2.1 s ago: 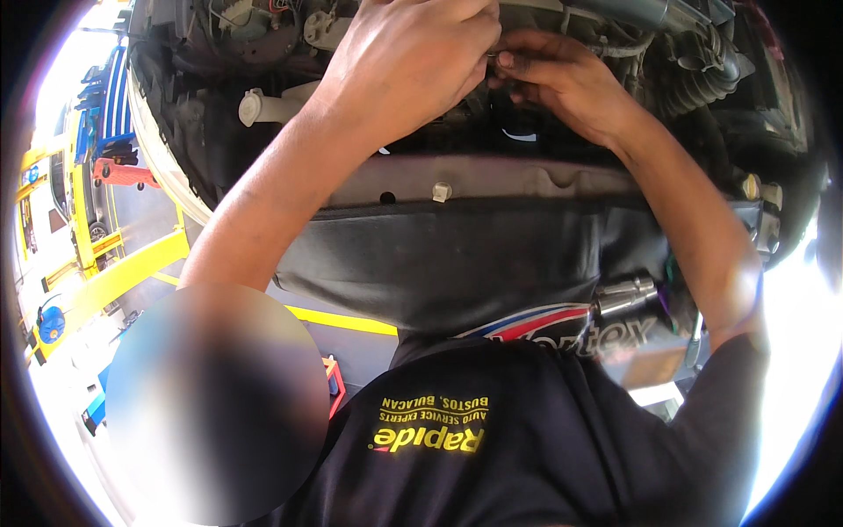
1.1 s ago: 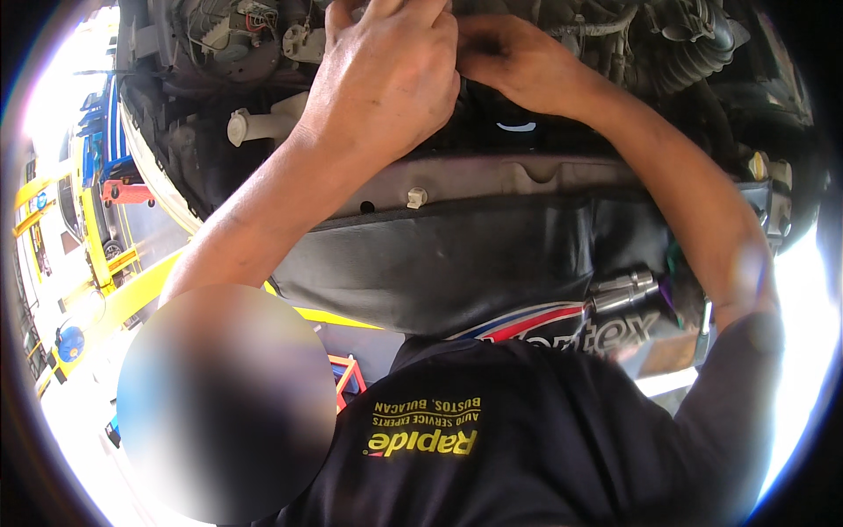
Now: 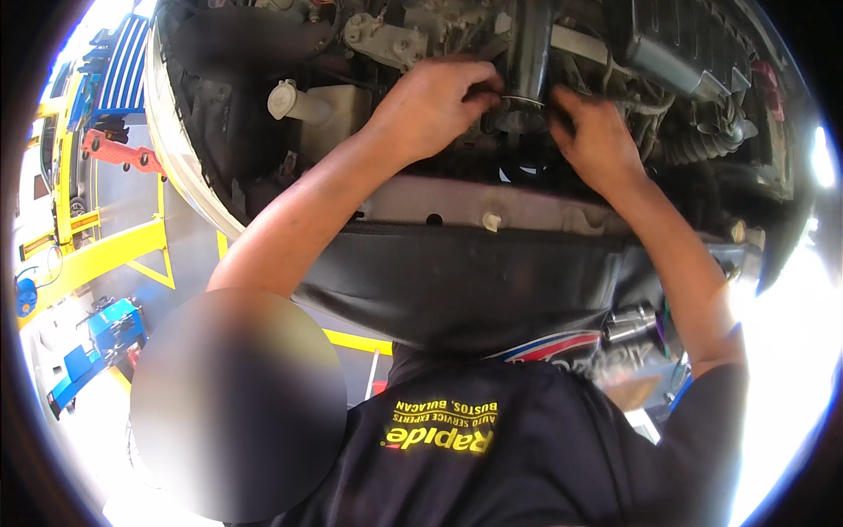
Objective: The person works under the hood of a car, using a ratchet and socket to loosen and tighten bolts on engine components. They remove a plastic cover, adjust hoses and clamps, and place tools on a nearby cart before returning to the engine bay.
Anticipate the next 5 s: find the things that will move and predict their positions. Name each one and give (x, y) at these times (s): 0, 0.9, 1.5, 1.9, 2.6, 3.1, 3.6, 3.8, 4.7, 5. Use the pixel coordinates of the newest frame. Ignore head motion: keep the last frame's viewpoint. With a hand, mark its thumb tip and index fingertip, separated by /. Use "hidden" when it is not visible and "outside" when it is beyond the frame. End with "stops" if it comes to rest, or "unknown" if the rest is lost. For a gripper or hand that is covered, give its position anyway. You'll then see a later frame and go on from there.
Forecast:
chrome deep sockets: (631, 323) (631, 323) (631, 323) (631, 323) (631, 323) (631, 323) (631, 323) (631, 323) (514, 336) (457, 392)
left hand: (494, 101)/(491, 86) (526, 87)/(487, 66) (545, 78)/(505, 85) (542, 68)/(492, 75) outside outside (317, 293)/(318, 254) (352, 355)/(343, 316) (503, 375)/(527, 354) (481, 370)/(480, 371)
right hand: (555, 117)/(556, 98) (565, 121)/(563, 101) (594, 121)/(596, 115) (651, 169)/(649, 155) (706, 319)/(711, 300) (713, 336)/(719, 316) (709, 350)/(715, 336) (684, 335)/(696, 316) (521, 398)/(555, 363) (681, 349)/(696, 336)

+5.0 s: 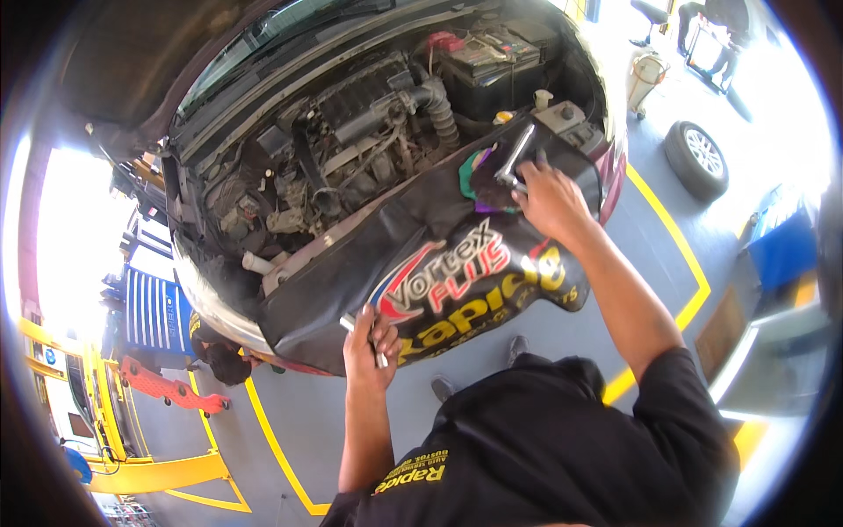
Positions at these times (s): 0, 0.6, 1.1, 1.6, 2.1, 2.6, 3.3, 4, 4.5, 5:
ratchet with blue handle: (522, 188) (513, 185) (574, 160) (705, 279) (768, 293) (775, 295) (789, 261) (788, 207) (791, 200) (789, 197)
long chrome extension bar: (518, 149) (517, 147) (548, 131) (687, 271) (762, 270) (755, 194) (780, 202) (778, 184) (768, 161) (769, 155)
chrome deep sockets: (369, 341) (477, 257) (468, 285) (643, 259) (743, 251) (750, 206) (778, 214) (773, 189) (764, 165) (766, 157)
blue tool cabinet drawer: hidden hidden hidden hidden (798, 205) (798, 205) (798, 205) (793, 188) (788, 175) (786, 178)
left hand: (365, 311)/(371, 317) (460, 239)/(488, 217) (473, 272)/(481, 256) (661, 285)/(659, 263) (748, 271)/(746, 269) (759, 204)/(756, 202) (783, 205)/(782, 208) (780, 189)/(778, 192) (770, 167)/(769, 171) (771, 161)/(769, 165)
right hand: (508, 196)/(514, 180) (505, 185)/(511, 175) (567, 135)/(565, 142) (714, 263)/(704, 275) (772, 278)/(769, 285) (780, 291)/(779, 289) (790, 257)/(788, 261) (790, 202)/(787, 209) (791, 199)/(793, 202) (789, 198)/(791, 199)

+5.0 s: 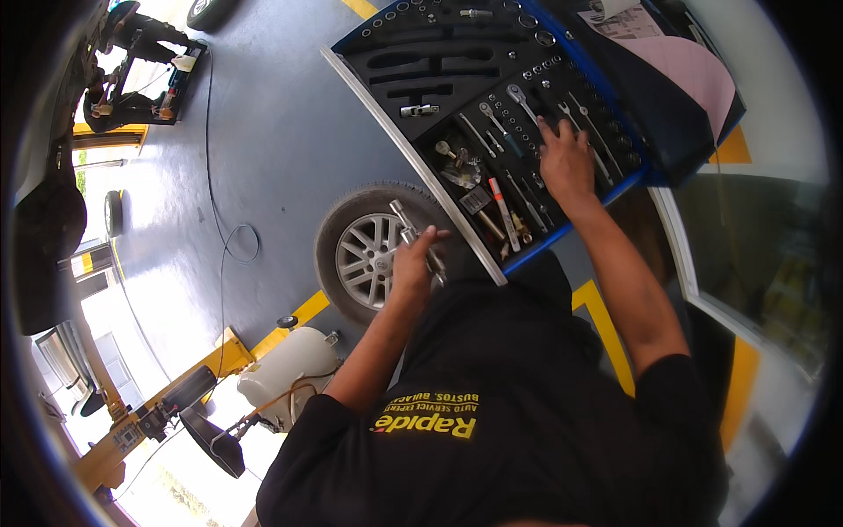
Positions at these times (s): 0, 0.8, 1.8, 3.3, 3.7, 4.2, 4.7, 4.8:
long chrome extension bar: (408, 227) (459, 155) (495, 177) (633, 149) (594, 150) (582, 161) (572, 155) (573, 156)
chrome deep sockets: (421, 254) (454, 181) (462, 189) (429, 228) (481, 172) (478, 170) (496, 159) (502, 157)
short chrome extension bar: hidden (483, 204) (550, 98) (538, 96) stops
small chrome socket: hidden hidden hidden hidden hidden (499, 185) (519, 176) (525, 173)
left hand: (433, 231)/(440, 233) (481, 180)/(480, 175) (485, 205)/(485, 192) (448, 249)/(438, 256) (493, 192)/(494, 177) (497, 183)/(493, 175) (518, 176)/(510, 169) (523, 174)/(516, 167)
right hand: (547, 142)/(546, 120) (517, 98)/(535, 99) (544, 90)/(551, 85) (659, 188)/(653, 187) (599, 155)/(600, 148) (566, 135)/(572, 133) (562, 123)/(576, 131) (561, 120)/(574, 135)

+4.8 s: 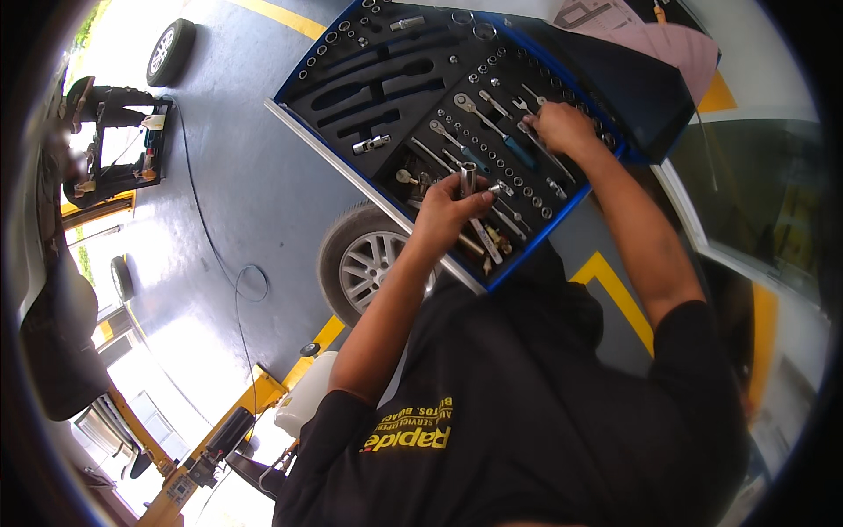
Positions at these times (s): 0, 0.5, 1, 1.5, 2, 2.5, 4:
chrome deep sockets: (468, 180) (474, 151) (445, 132) (442, 138) (449, 141) stops
small chrome socket: (495, 191) (503, 161) (481, 141) (520, 72) (523, 52) stops
left hand: (492, 194)/(485, 185) (496, 164)/(491, 158) (471, 133)/(465, 138) (442, 163)/(452, 129) (448, 158)/(452, 132) (451, 160)/(453, 133) (446, 153)/(453, 132)
right hand: (524, 118)/(543, 129) (515, 129)/(533, 140) (484, 137)/(482, 131) (515, 73)/(516, 62) (521, 51)/(526, 48) (519, 47)/(521, 38) (518, 45)/(527, 46)

